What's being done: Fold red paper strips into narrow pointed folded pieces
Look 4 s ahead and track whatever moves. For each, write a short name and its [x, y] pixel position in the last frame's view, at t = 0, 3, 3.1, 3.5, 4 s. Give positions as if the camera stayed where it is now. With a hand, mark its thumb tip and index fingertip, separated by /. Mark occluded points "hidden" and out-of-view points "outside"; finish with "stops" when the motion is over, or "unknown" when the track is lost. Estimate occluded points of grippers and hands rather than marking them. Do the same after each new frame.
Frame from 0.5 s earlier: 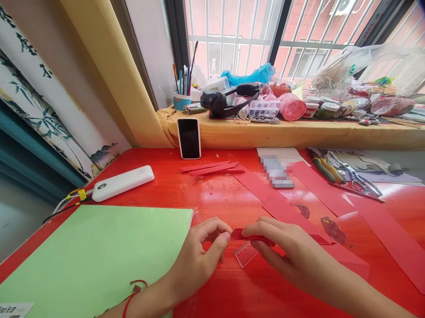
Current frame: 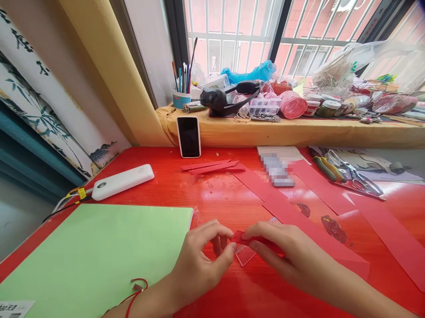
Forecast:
narrow folded red paper strip: [266, 240] hidden hidden [239, 293] [242, 288]
clear plastic ruler: [251, 250] hidden hidden [295, 241] [282, 253]
right hand: [251, 241]/[242, 246] [242, 251]/[223, 256] [247, 241]/[228, 246] [275, 251]/[256, 249] [257, 257]/[242, 250]

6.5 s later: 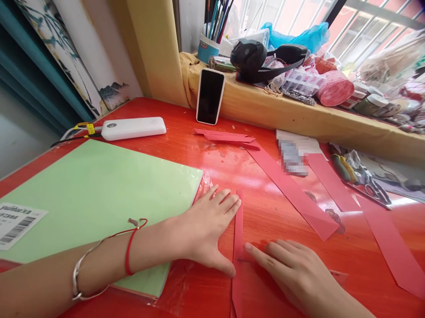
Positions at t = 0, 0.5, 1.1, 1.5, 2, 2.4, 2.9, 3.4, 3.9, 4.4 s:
narrow folded red paper strip: [238, 252] [237, 247] [240, 238] [240, 237] [242, 234] [242, 234] [246, 221] [259, 210] [256, 157] [224, 146]
clear plastic ruler: [292, 267] [285, 220] [290, 201] [295, 200] [283, 217] stops
left hand: [237, 270]/[240, 203] [236, 275]/[243, 199] [238, 282]/[249, 215] [241, 281]/[248, 216] [240, 285]/[248, 216] [234, 269]/[245, 215] [247, 208]/[244, 190] [248, 215]/[252, 215] [245, 209]/[255, 232] [241, 238]/[249, 249]
right hand: [269, 261]/[245, 247] [269, 211]/[243, 205] [266, 190]/[243, 179] [261, 180]/[247, 171] [251, 190]/[241, 179] [240, 188]/[241, 186] [280, 176]/[275, 181] [290, 190]/[268, 180] [283, 158]/[276, 163] [251, 153]/[252, 148]

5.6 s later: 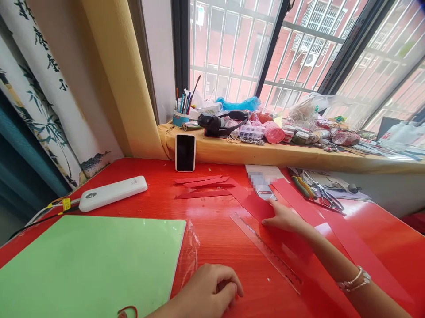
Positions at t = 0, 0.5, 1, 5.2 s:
left hand: [231, 291]/[241, 303] [232, 292]/[239, 303] [236, 252]/[231, 280] unknown

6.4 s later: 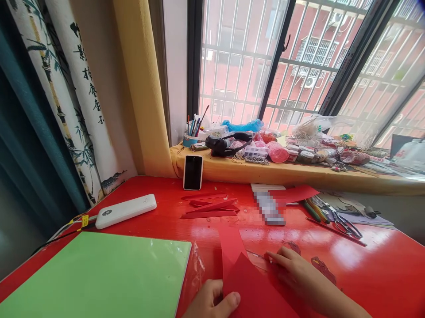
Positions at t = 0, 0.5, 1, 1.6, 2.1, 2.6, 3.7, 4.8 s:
clear plastic ruler: [269, 269] [272, 257] [273, 259] [283, 269] [283, 269] [304, 262] stops
red paper strip: [234, 247] [232, 248] [232, 248] [232, 250] [232, 251] [233, 251] [234, 255] [251, 293]
red paper strip: [256, 290] [259, 296] [259, 301] [258, 298] [257, 296] [257, 297] [259, 299] [281, 264]
left hand: [241, 291]/[242, 300] [241, 291]/[242, 297] [245, 292]/[248, 301] [242, 292]/[245, 302] [243, 292]/[247, 303] [245, 293]/[247, 306] [249, 292]/[250, 304] [248, 297]/outside
right hand: [283, 267]/[265, 261] [292, 263]/[273, 250] [292, 266]/[271, 251] [272, 249]/[273, 257] [276, 247]/[276, 254] unknown

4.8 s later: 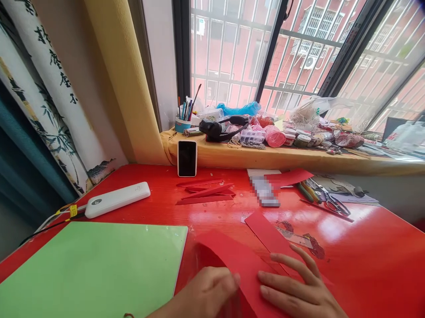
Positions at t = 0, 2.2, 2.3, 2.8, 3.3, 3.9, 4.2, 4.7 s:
red paper strip: [246, 269] outside outside outside [264, 257] [247, 284] [244, 277] [246, 278]
right hand: [281, 317]/[262, 294] [293, 289]/[283, 293] [293, 287]/[283, 292] [290, 291]/[283, 299] [276, 273]/[287, 273] [266, 306]/[277, 285] [267, 313]/[274, 282] [261, 311]/[273, 284]

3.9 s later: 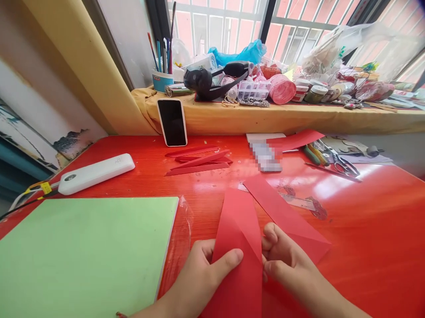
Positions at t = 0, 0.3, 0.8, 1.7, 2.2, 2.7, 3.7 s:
red paper strip: [239, 252] [237, 244] [239, 245] [244, 250] [232, 248] [220, 221] [264, 245]
left hand: [248, 247]/[249, 264] [244, 246]/[239, 270] [245, 253]/[247, 269] [248, 261]/[255, 275] [241, 242]/[238, 265] [228, 243]/[237, 257] [227, 266]/[231, 252]
right hand: [259, 274]/[272, 251] [260, 277]/[269, 247] [254, 278]/[268, 250] [260, 290]/[238, 246] [270, 244]/[271, 239] [253, 292]/[229, 289] [309, 253]/[306, 265]

